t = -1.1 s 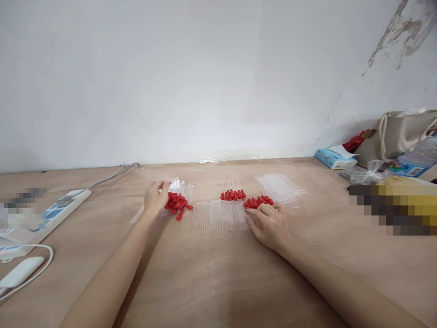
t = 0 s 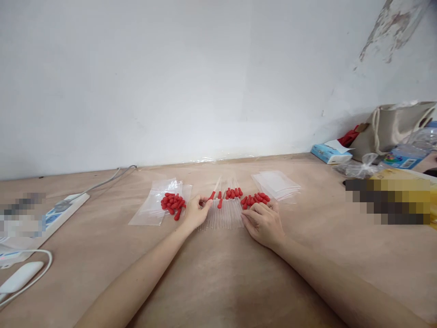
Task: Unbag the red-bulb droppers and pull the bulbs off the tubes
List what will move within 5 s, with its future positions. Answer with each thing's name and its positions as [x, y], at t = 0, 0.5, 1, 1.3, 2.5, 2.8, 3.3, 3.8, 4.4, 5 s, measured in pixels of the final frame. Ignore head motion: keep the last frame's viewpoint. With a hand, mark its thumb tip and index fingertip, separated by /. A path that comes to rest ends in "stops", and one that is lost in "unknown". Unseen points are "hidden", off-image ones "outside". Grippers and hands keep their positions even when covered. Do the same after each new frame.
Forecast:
red rubber bulb: [212, 196] [238, 224] [232, 236] [230, 245] [246, 201] [248, 200] hidden hidden hidden hidden
clear dropper tube: [217, 184] [229, 224] [221, 236] [219, 245] [191, 223] [191, 220] hidden hidden hidden hidden
red rubber bulb: [220, 204] [220, 204] [220, 204] [220, 204] [220, 204] [220, 204] [217, 200] [232, 238] [231, 244] [246, 204]
clear dropper tube: [223, 191] [223, 191] [223, 191] [223, 191] [223, 191] [223, 191] [224, 209] [225, 232] [221, 244] [188, 218]
left hand: [211, 200]/[209, 202] [236, 234]/[234, 232] [216, 238]/[219, 236] [210, 244]/[215, 247] [195, 234]/[198, 218] [198, 223]/[198, 212] [219, 199]/[216, 203] [232, 242]/[226, 243] [217, 244]/[218, 246] [181, 231]/[187, 216]
right hand: [245, 215]/[243, 215] [239, 217]/[236, 221] [234, 236]/[229, 231] [234, 244]/[233, 243] [242, 198]/[247, 202] [240, 198]/[247, 199] [246, 216]/[247, 217] [231, 227]/[230, 237] [234, 244]/[233, 241] [254, 210]/[245, 200]

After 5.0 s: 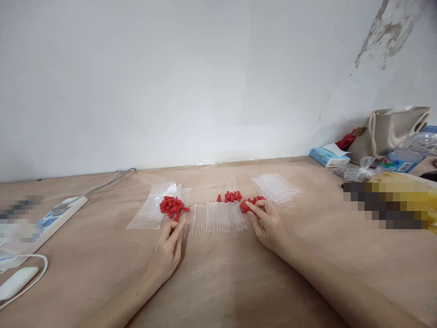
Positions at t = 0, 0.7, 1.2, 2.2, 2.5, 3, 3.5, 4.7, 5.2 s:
clear dropper tube: [187, 221] [196, 219] hidden hidden hidden hidden hidden hidden hidden
red rubber bulb: [219, 199] [219, 199] [219, 199] [217, 237] [223, 239] [198, 229] [164, 208] hidden hidden
clear dropper tube: [220, 189] [220, 189] [220, 189] [234, 238] [234, 241] [244, 218] [233, 216] hidden hidden
red rubber bulb: hidden hidden hidden [226, 199] [226, 199] [226, 199] [226, 199] [225, 194] [215, 188]
left hand: [180, 235]/[186, 220] [209, 220]/[208, 217] [210, 203]/[208, 206] [215, 242]/[217, 239] [222, 242]/[225, 236] [195, 231]/[200, 226] [169, 208]/[166, 204] [232, 201]/[224, 200] [217, 191]/[216, 195]
right hand: [254, 214]/[245, 203] [247, 197]/[249, 202] [253, 189]/[255, 196] [244, 237]/[240, 221] [236, 241]/[236, 241] [253, 226]/[245, 220] [236, 213]/[233, 211] [236, 224]/[235, 226] [238, 220]/[237, 221]

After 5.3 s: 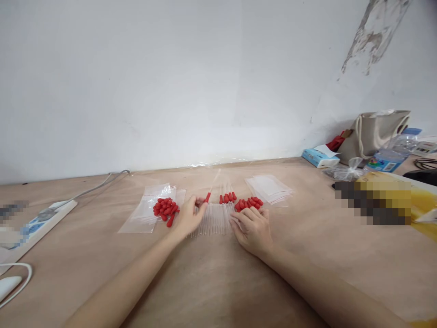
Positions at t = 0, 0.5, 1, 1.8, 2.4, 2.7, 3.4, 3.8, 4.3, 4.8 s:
red rubber bulb: [208, 198] [218, 227] [223, 237] [239, 223] [252, 200] [249, 203] hidden hidden hidden hidden
clear dropper tube: [215, 180] [231, 212] [214, 237] [196, 228] [194, 219] [191, 224] hidden hidden hidden hidden
red rubber bulb: [221, 200] [221, 200] [221, 200] [221, 200] [221, 200] [221, 200] [224, 196] [206, 198] [230, 226] [221, 245]
clear dropper tube: hidden [221, 189] [221, 189] [221, 189] [221, 189] [221, 189] [215, 187] [212, 185] [218, 217] [211, 246]
left hand: [206, 203]/[206, 202] [215, 235]/[215, 234] [212, 236]/[216, 231] [194, 231]/[199, 230] [194, 218]/[198, 216] [200, 222]/[202, 218] [230, 197]/[224, 201] [205, 201]/[205, 204] [215, 234]/[212, 226] [210, 246]/[213, 246]
right hand: [234, 219]/[232, 215] [224, 228]/[227, 232] [226, 235]/[224, 235] [242, 224]/[238, 225] [253, 201]/[253, 201] [247, 201]/[248, 202] [250, 205]/[250, 206] [243, 211]/[242, 211] [229, 228]/[227, 227] [224, 246]/[224, 242]

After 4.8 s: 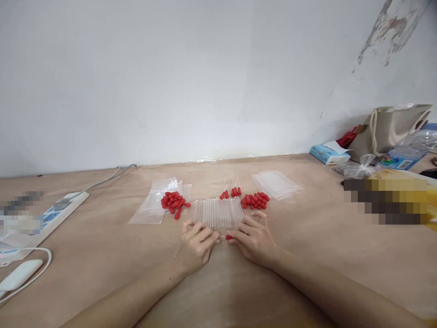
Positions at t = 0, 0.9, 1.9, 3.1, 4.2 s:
red rubber bulb: [229, 238] [257, 211] [253, 211] hidden hidden
clear dropper tube: [219, 238] [197, 206] [199, 212] hidden hidden
red rubber bulb: [223, 196] [223, 196] [223, 196] [210, 207] [190, 212]
clear dropper tube: [228, 186] [228, 186] [228, 186] [223, 202] [244, 214]
left hand: [217, 238]/[220, 238] [194, 209]/[200, 202] [203, 214]/[205, 211] [211, 209]/[211, 209] [190, 216]/[195, 214]
right hand: [231, 238]/[231, 235] [258, 216]/[252, 205] [261, 213]/[255, 211] [256, 215]/[256, 216] [249, 216]/[244, 213]

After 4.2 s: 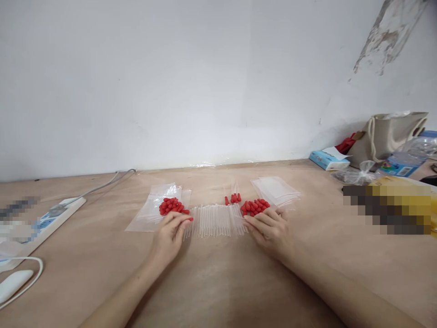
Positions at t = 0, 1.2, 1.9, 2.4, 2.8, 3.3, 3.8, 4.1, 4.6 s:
red rubber bulb: [188, 219] [184, 193] hidden hidden hidden hidden hidden hidden hidden
clear dropper tube: [244, 221] [235, 224] hidden hidden hidden hidden hidden hidden hidden
red rubber bulb: [227, 200] [227, 200] [218, 189] [221, 233] [225, 243] [225, 250] [218, 244] [196, 212] [181, 211]
clear dropper tube: [226, 190] [226, 190] [218, 180] [237, 233] [236, 243] [236, 250] [237, 244] [244, 218] [241, 218]
left hand: [188, 223]/[193, 221] [190, 189]/[189, 189] [224, 187]/[221, 184] [218, 234]/[222, 233] [220, 239]/[223, 243] [215, 247]/[222, 249] [209, 241]/[214, 243] [190, 218]/[195, 210] [187, 209]/[186, 207]
right hand: [249, 224]/[244, 221] [234, 227]/[238, 229] [248, 226]/[243, 224] [240, 238]/[236, 221] [237, 244]/[240, 245] [240, 249]/[241, 249] [248, 243]/[244, 242] [251, 222]/[243, 218] [243, 210]/[242, 214]

